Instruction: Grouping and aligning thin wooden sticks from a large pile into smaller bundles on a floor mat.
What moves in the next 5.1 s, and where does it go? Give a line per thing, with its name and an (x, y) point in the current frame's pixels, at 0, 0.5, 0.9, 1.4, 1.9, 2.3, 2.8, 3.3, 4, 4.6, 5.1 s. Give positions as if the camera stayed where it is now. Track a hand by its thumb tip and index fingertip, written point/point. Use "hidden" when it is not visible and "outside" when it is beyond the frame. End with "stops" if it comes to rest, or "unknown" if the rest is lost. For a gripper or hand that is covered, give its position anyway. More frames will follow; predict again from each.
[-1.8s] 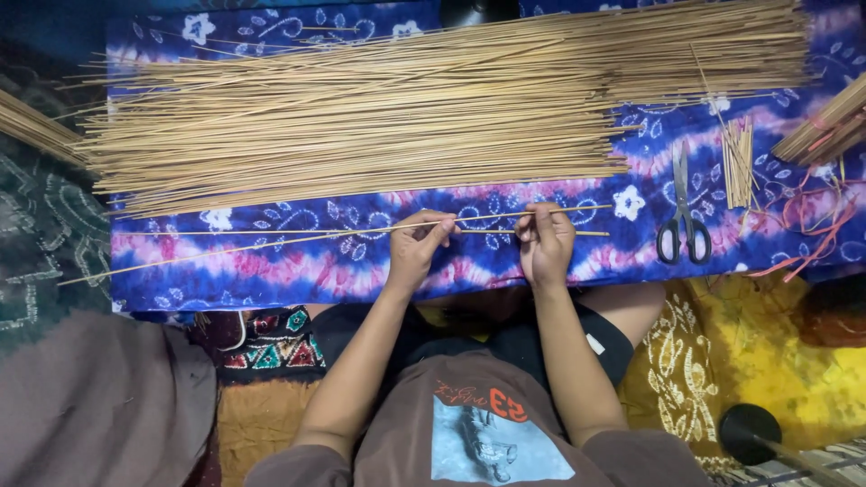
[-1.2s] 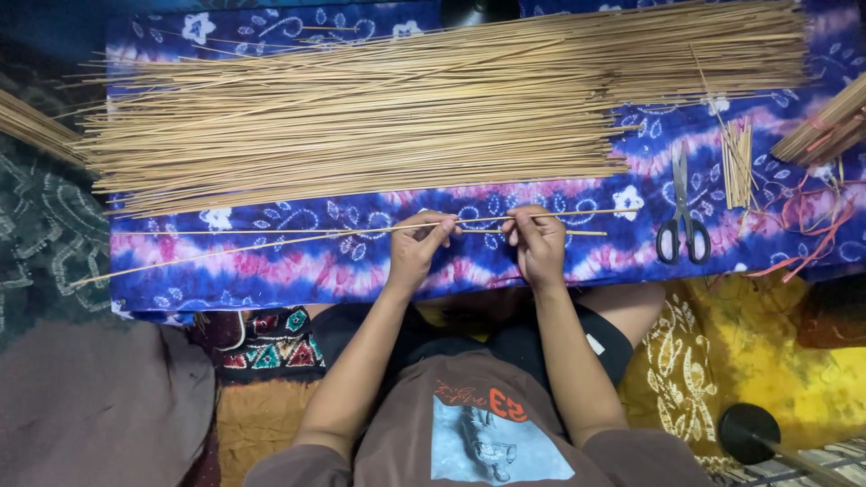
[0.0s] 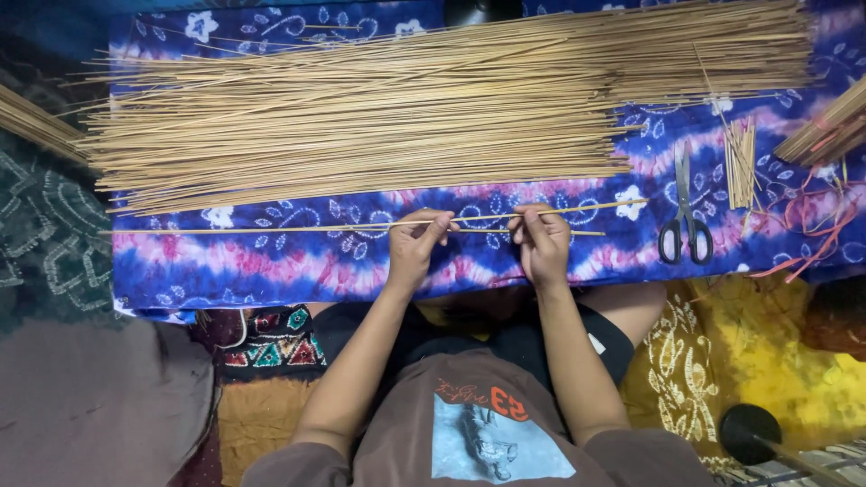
long thin wooden stick: (375, 225) (388, 214) (392, 212) (399, 212) (410, 209) (409, 208) (412, 207) (409, 212) (409, 212) (407, 217) (396, 218)
left hand: (445, 215)/(450, 214) (425, 208)/(433, 206) (422, 207)/(431, 204) (419, 206)/(432, 204) (411, 206)/(427, 201) (411, 206)/(426, 201) (410, 205)/(428, 201) (420, 206)/(433, 204) (432, 210)/(437, 206) (446, 216)/(448, 212) (448, 217)/(451, 217)
right hand: (532, 210)/(520, 210) (558, 205)/(541, 204) (559, 203)/(541, 202) (549, 203)/(532, 206) (553, 206)/(536, 207) (547, 205)/(535, 202) (545, 206)/(526, 206) (550, 206)/(530, 206) (533, 208)/(517, 208) (533, 210)/(516, 208) (511, 217)/(498, 214)

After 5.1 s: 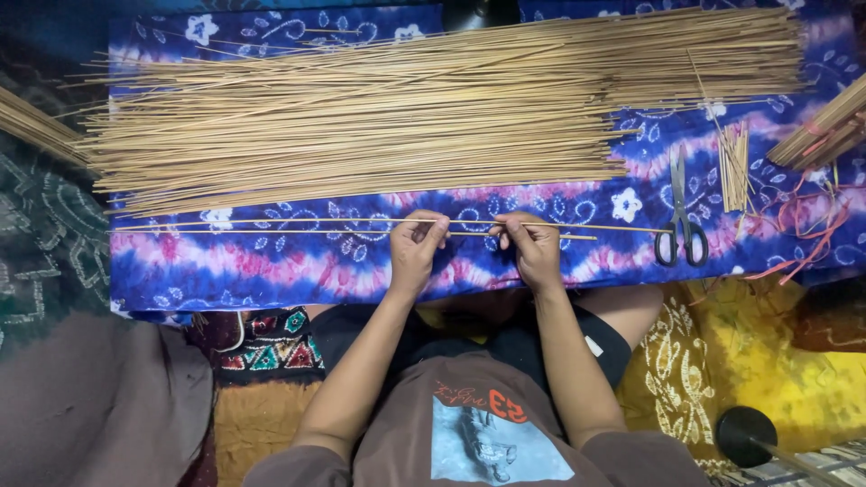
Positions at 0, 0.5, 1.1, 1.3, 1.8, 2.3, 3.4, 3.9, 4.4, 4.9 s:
long thin wooden stick: (395, 221) (395, 222) (395, 226) (392, 226) (390, 231) (390, 230) (382, 229) (403, 226) (415, 222) (425, 219)
right hand: (510, 219)/(497, 217) (511, 219)/(498, 217) (506, 221)/(492, 220) (501, 224)/(488, 223) (507, 221)/(494, 221) (509, 221)/(495, 220) (522, 217)/(506, 216) (532, 211)/(521, 210) stops

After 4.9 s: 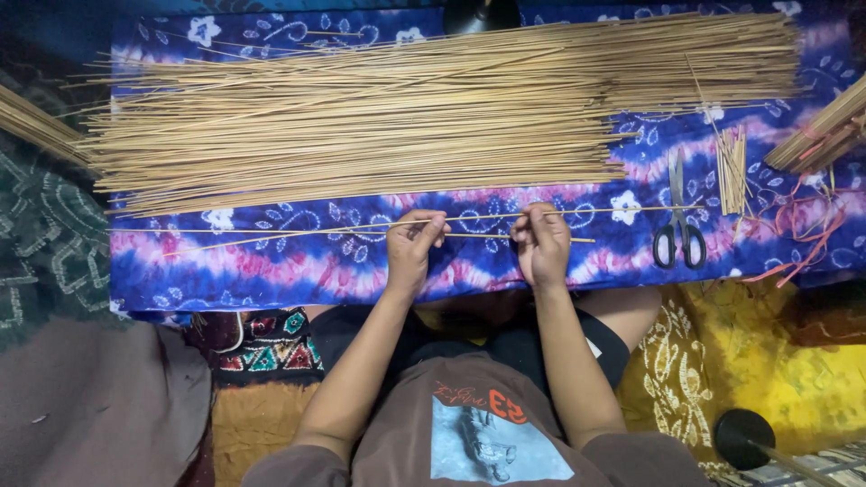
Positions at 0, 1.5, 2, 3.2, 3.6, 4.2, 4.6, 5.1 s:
right hand: (536, 210)/(525, 212) (530, 214)/(518, 214) (538, 214)/(522, 213) (530, 216)/(515, 215) (521, 218)/(508, 215) (514, 222)/(501, 220) (514, 224)/(500, 222) (525, 223)/(508, 222)

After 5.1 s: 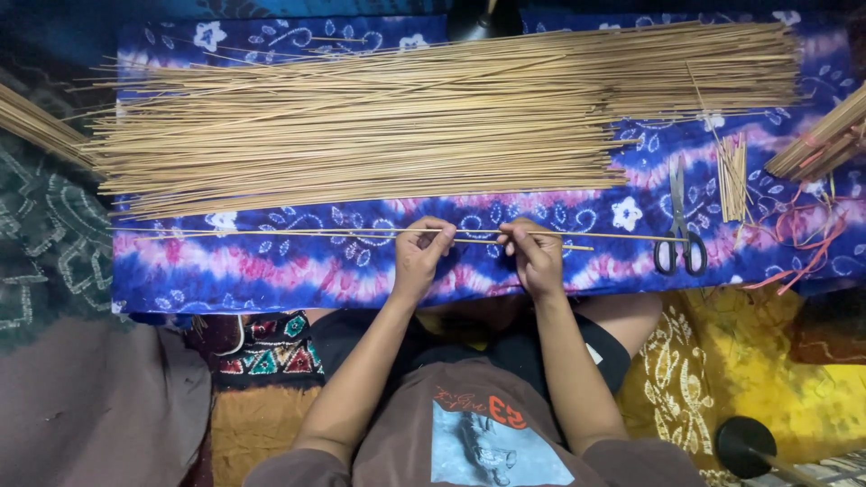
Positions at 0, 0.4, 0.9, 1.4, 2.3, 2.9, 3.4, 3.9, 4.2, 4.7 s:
long thin wooden stick: (411, 230) (397, 236) (379, 235) (373, 235) (404, 224) (412, 226) (420, 230) (427, 231) stops
left hand: (454, 227)/(455, 230) (453, 227)/(453, 228) (452, 227)/(453, 228) (435, 220)/(444, 223) (419, 219)/(431, 216) (428, 220)/(441, 219) (438, 222)/(448, 219) (440, 225)/(446, 223) (452, 232)/(454, 229) (455, 234)/(456, 228)
right hand: (525, 226)/(508, 225) (534, 218)/(521, 214) (526, 222)/(514, 219) (531, 219)/(515, 217) (555, 214)/(536, 215) (548, 218)/(532, 216) (549, 216)/(530, 217) (540, 220)/(523, 222) stops

